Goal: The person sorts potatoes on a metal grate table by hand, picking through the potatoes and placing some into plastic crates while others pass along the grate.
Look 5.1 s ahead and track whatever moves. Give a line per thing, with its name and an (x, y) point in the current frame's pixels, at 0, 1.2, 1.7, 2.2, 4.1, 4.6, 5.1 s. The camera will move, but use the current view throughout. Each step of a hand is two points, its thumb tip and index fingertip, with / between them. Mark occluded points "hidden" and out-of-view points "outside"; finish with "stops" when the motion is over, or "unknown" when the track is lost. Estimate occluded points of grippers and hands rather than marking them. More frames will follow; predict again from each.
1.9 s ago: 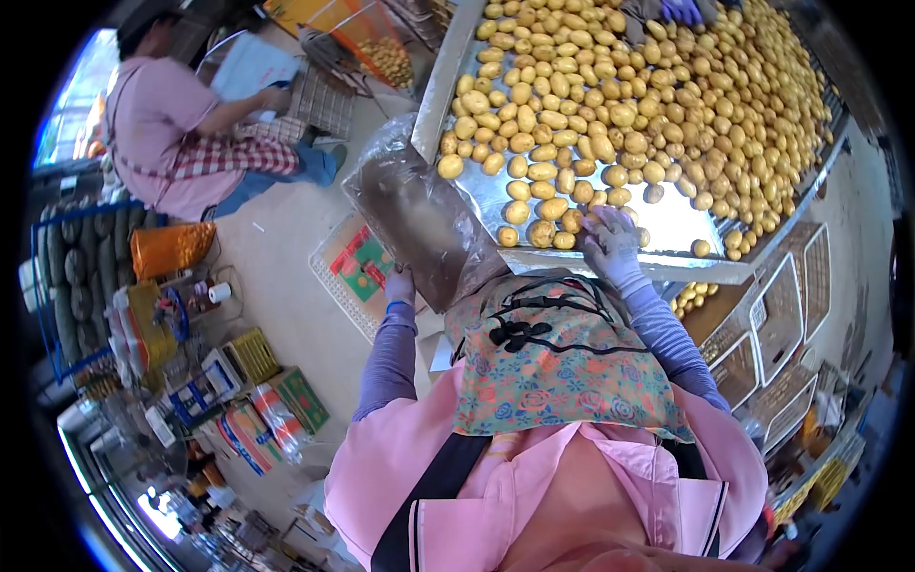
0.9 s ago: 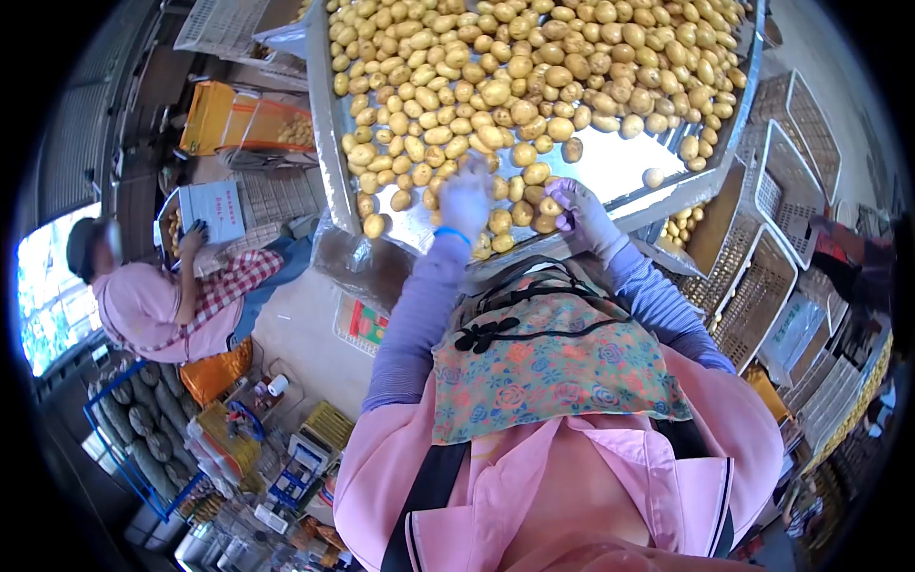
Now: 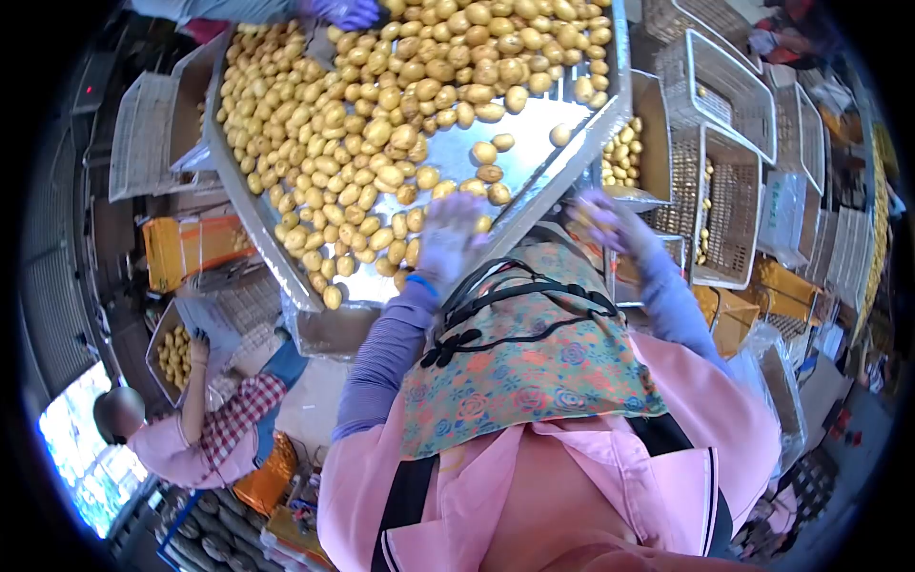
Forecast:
oval yellow potato: hidden (555, 135) (555, 135) (555, 135) (565, 102) hidden hidden
left hand: (481, 233)/(478, 200) (372, 239)/(339, 225) (432, 249)/(417, 213) (457, 151)/(439, 136) (488, 156)/(481, 137) (460, 179)/(462, 161) (420, 87)/(407, 88)
right hand: (591, 206)/(578, 192) (575, 206)/(572, 199) (494, 170)/(485, 164) (491, 117)/(486, 107) (623, 83)/(615, 65) (485, 129)/(479, 116) (442, 114)/(448, 92)

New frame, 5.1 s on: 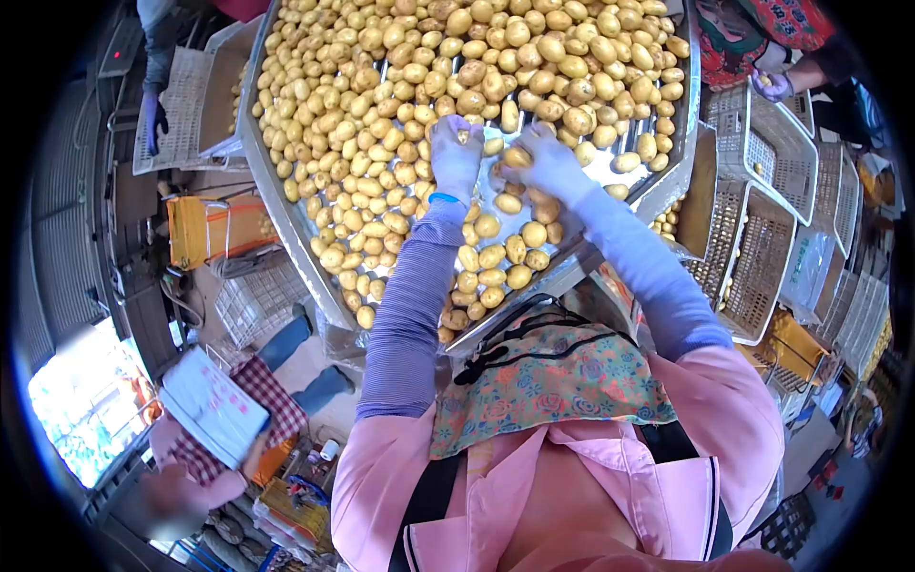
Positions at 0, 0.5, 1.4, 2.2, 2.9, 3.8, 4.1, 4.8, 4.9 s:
handful of potatoes: (518, 159) (633, 218) (808, 180) hidden hidden hidden hidden hidden hidden
yellow potato: hidden hidden hidden (583, 154) (752, 215) hidden hidden hidden hidden
yellow potato: hidden hidden hidden hidden hidden (496, 165) (603, 174) hidden hidden
round brownish potato: hidden hidden hidden hidden hidden hidden (535, 239) (535, 239) (513, 238)
left hand: (483, 123)/(469, 121) (511, 114)/(520, 95) (537, 282)/(540, 243) (495, 252)/(461, 224) (429, 231)/(390, 210) (498, 288)/(493, 256) (442, 266)/(426, 240) (447, 297)/(413, 271) (459, 275)/(420, 253)
right hand: (503, 158)/(511, 132) (654, 180)/(626, 178) (774, 202)/(772, 192) (571, 163)/(574, 142) (727, 194)/(716, 179) (500, 170)/(495, 157) (567, 166)/(567, 141) (537, 241)/(535, 216) (535, 206)/(541, 193)

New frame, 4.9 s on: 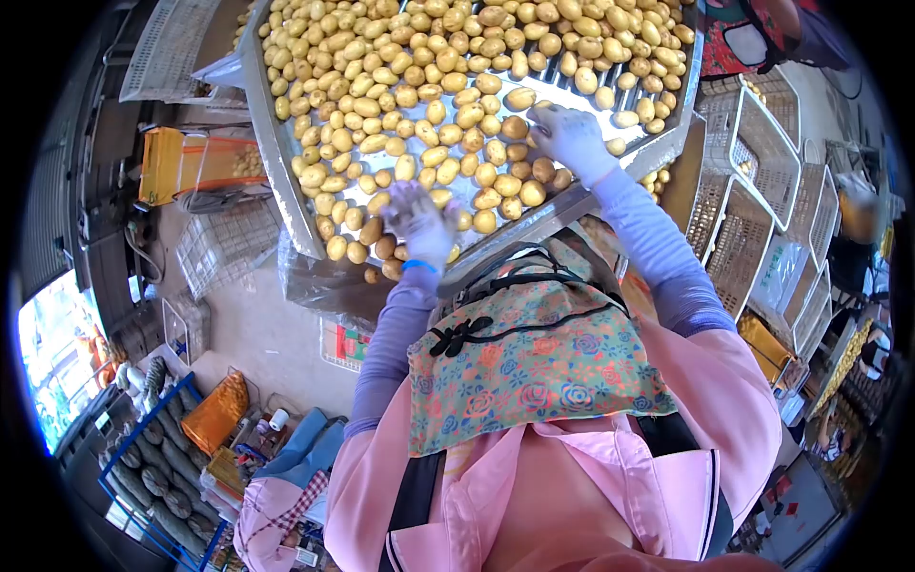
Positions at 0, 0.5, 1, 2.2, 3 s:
round brownish potato: (540, 113) (607, 148) (640, 211) hidden hidden
round yellow potato: hidden (475, 130) (601, 179) hidden hidden
left hand: (446, 208)/(407, 180) (489, 146)/(474, 114) (576, 179)/(571, 155) (492, 173)/(461, 145) (542, 166)/(533, 127)
right hand: (536, 138)/(543, 127) (607, 127)/(592, 128) (608, 167)/(577, 166) (501, 83)/(486, 58) (771, 111)/(785, 110)

